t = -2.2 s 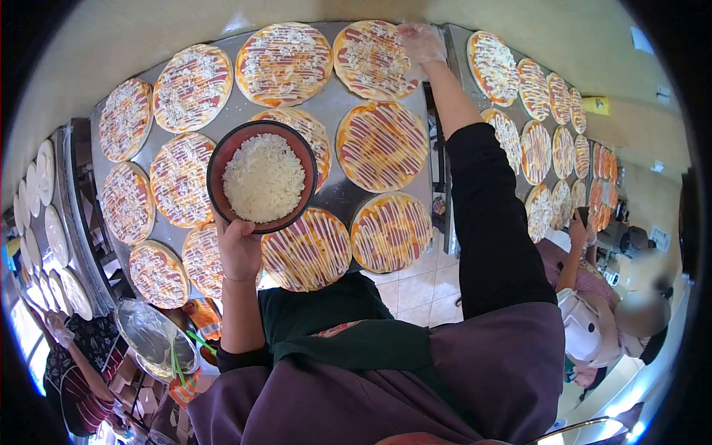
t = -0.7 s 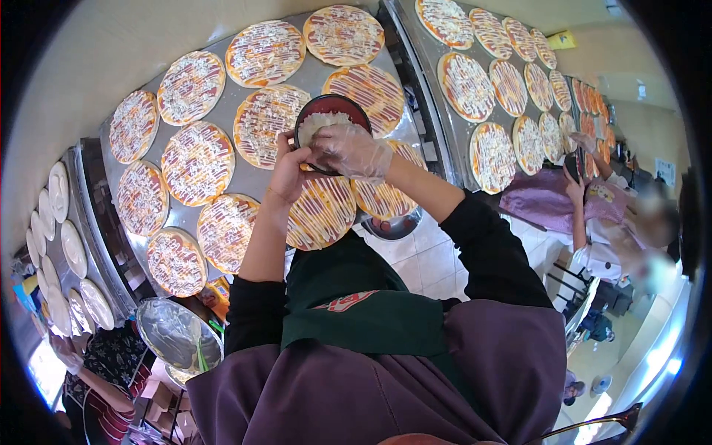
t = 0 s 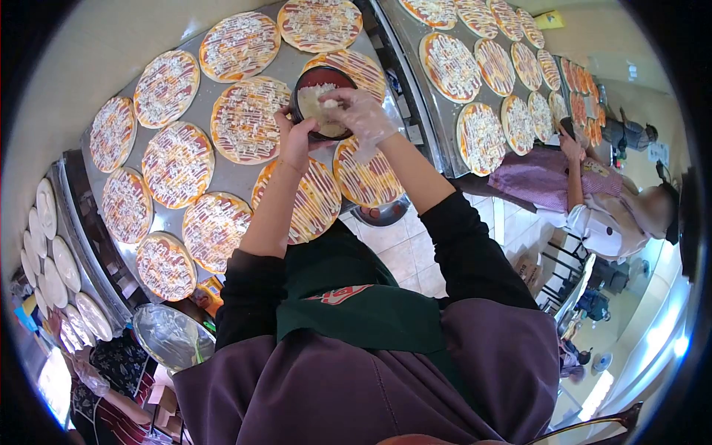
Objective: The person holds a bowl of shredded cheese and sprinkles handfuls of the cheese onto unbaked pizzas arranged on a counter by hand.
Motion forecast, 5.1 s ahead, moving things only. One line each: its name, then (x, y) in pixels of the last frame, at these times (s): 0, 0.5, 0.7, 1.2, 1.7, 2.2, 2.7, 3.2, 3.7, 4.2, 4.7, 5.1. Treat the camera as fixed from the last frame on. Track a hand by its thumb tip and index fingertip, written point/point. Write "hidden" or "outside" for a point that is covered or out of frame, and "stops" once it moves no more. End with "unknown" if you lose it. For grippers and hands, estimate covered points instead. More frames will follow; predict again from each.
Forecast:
red and black bowl of shredded cheese: (326, 102) (296, 108) (277, 121) (254, 146) (249, 156) (250, 163) (250, 170) (253, 176) (259, 173) (272, 158) (273, 149) (274, 131)
handful of shredded cheese: (330, 103) (380, 80) (377, 68) (347, 55) (322, 62) (318, 80) (319, 92) (325, 103) (351, 109) (352, 98) hidden hidden
left hand: (316, 121)/(298, 108) (281, 134)/(264, 118) (262, 155)/(247, 131) (239, 185)/(223, 156) (239, 193)/(217, 167) (237, 202)/(219, 173) (240, 203)/(219, 180) (244, 211)/(223, 186) (250, 208)/(231, 187) (262, 192)/(245, 173) (262, 181)/(245, 164) (265, 162)/(247, 145)
right hand: (326, 115)/(324, 103) (377, 82)/(378, 78) (371, 69)/(373, 66) (345, 53)/(343, 51) (325, 65)/(321, 64) (324, 84)/(316, 79) (321, 95)/(318, 92) (330, 108)/(323, 103) (357, 113)/(344, 109) (352, 100)/(345, 95) (326, 61)/(322, 57) (332, 62)/(323, 57)

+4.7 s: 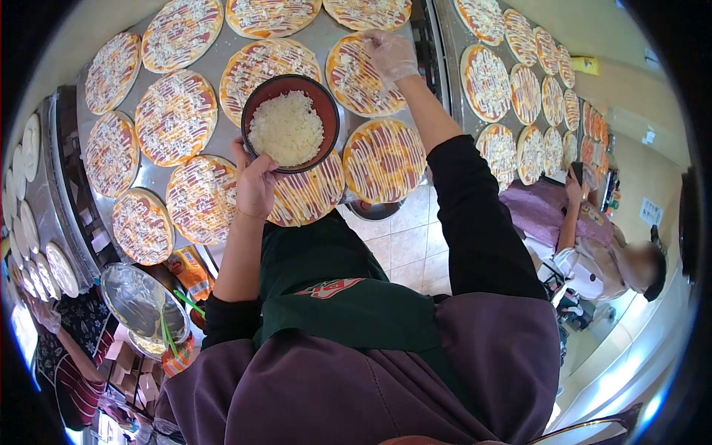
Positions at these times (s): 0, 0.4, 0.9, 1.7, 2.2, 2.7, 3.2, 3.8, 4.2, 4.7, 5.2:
red and black bowl of shredded cheese: (290, 123) (297, 104) (332, 80) (347, 74) (320, 75) (279, 103) (266, 115) (266, 118) (274, 118) stops
handful of shredded cheese: hidden hidden hidden (344, 86) (392, 75) (396, 55) (382, 71) (405, 90) (405, 92) (414, 98) (401, 93)
left hand: (271, 158)/(255, 134) (278, 137)/(261, 113) (313, 98)/(299, 77) (334, 93)/(316, 71) (304, 96)/(284, 79) (257, 139)/(242, 112) (241, 152)/(228, 121) (245, 155)/(227, 125) (251, 158)/(240, 123) (253, 155)/(242, 117) (251, 148)/(236, 118)
right hand: (367, 42)/(364, 36) (373, 45)/(364, 37) (335, 78)/(334, 59) (338, 96)/(340, 78) (387, 79)/(387, 67) (390, 56)/(391, 51) (378, 74)/(379, 68) (400, 92)/(399, 86) (405, 92)/(403, 87) (410, 96)/(410, 92) (398, 95)/(399, 92)

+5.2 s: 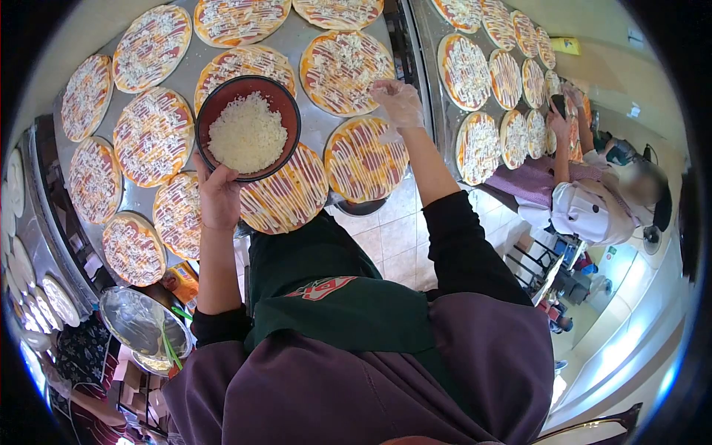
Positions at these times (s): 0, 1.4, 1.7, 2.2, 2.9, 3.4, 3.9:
red and black bowl of shredded cheese: (248, 128) (243, 127) (253, 121) (300, 96) (317, 101) (272, 99) (249, 123)
handful of shredded cheese: hidden hidden hidden hidden (314, 114) (364, 92) (353, 85)
left hand: (230, 166)/(212, 135) (225, 165)/(206, 137) (236, 159)/(216, 131) (280, 122)/(265, 99) (298, 126)/(280, 99) (257, 129)/(236, 107) (234, 162)/(212, 135)
right hand: (375, 92)/(376, 88) (395, 60)/(391, 53) (396, 72)/(394, 64) (397, 71)/(392, 63) (311, 126)/(311, 106) (365, 97)/(364, 87) (350, 89)/(348, 85)

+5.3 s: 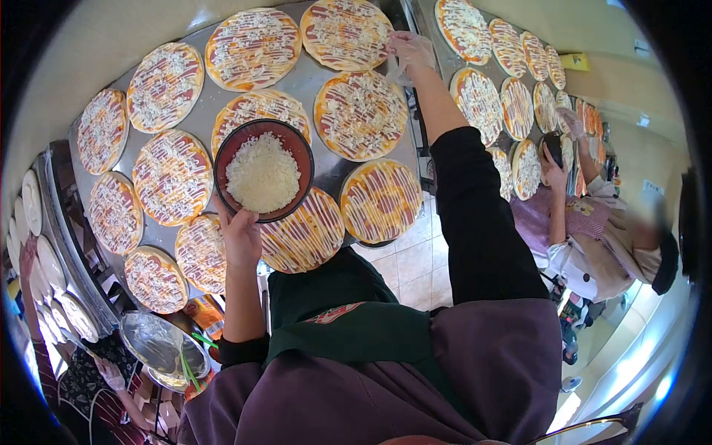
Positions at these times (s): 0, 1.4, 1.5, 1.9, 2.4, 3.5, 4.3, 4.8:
red and black bowl of shredded cheese: (264, 170) (333, 264) (333, 264) (358, 248) (367, 232) (306, 265) (303, 270) (298, 273)
handful of shredded cheese: hidden hidden hidden (349, 255) (411, 221) (388, 179) (370, 233) (372, 233)
left hand: (251, 212)/(224, 177) (312, 280)/(304, 250) (311, 281)/(305, 251) (344, 266)/(327, 237) (356, 251)/(338, 225) (293, 295)/(274, 271) (290, 298)/(271, 273) (287, 301)/(268, 276)
right hand: (387, 38)/(388, 35) (331, 271)/(325, 260) (335, 267)/(329, 254) (343, 267)/(346, 247) (403, 230)/(405, 215) (388, 182)/(384, 173) (374, 240)/(365, 236) (368, 237)/(364, 229)

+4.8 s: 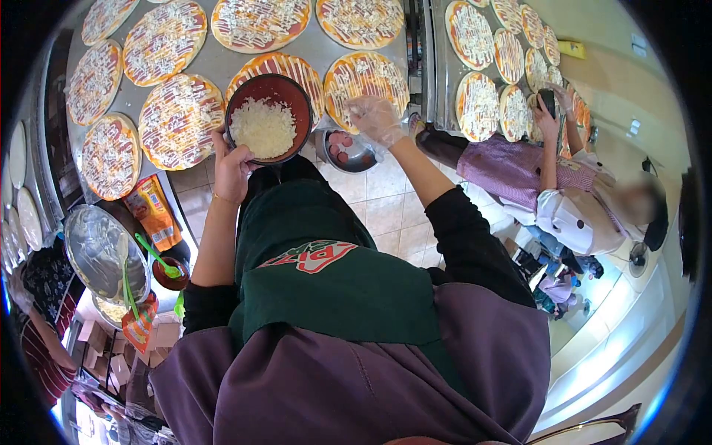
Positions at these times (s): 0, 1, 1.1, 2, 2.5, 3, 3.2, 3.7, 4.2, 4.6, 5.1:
red and black bowl of shredded cheese: (268, 119) (285, 113) (286, 113) (345, 97) (358, 95) (328, 78) (313, 77) (278, 100) (279, 139) (336, 177) (356, 160)
handful of shredded cheese: hidden hidden hidden hidden (343, 103) (384, 96) (385, 100) (386, 77) (399, 102) (400, 111) (399, 128)
left hand: (248, 149)/(233, 122) (264, 142)/(250, 116) (267, 141)/(252, 116) (322, 109)/(310, 83) (337, 109)/(324, 81) (310, 94)/(296, 69) (288, 98)/(275, 73) (253, 126)/(242, 100) (249, 163)/(244, 127) (320, 184)/(314, 160) (345, 169)/(333, 155)
right hand: (349, 112)/(346, 105) (359, 81)/(356, 72) (358, 82)/(354, 73) (345, 96)/(348, 79) (333, 111)/(336, 93) (380, 97)/(379, 86) (378, 103)/(378, 96) (382, 81)/(383, 76) (395, 101)/(399, 95) (400, 112)/(397, 104) (400, 129)/(396, 120)

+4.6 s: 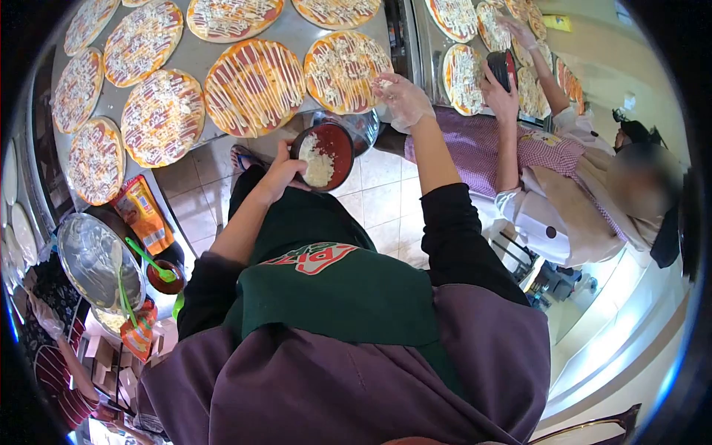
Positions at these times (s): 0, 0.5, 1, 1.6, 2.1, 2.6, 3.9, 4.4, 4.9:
red and black bowl of shredded cheese: (323, 157) (342, 140) stops
handful of shredded cheese: (384, 85) (385, 104) hidden hidden hidden hidden hidden hidden hidden
left hand: (305, 165)/(299, 142) (332, 150)/(319, 138) (332, 149)/(322, 138) (327, 149)/(326, 139) (324, 152)/(313, 138) (326, 153)/(322, 140) (328, 151)/(328, 145) (331, 151)/(332, 142) (327, 151)/(321, 139)
right hand: (383, 86)/(380, 78) (385, 104)/(381, 96) (375, 104)/(372, 100) (366, 100)/(365, 98) (363, 93)/(364, 90) (369, 90)/(366, 83) (332, 150)/(334, 143) (374, 112)/(370, 106) (373, 89)/(373, 80)

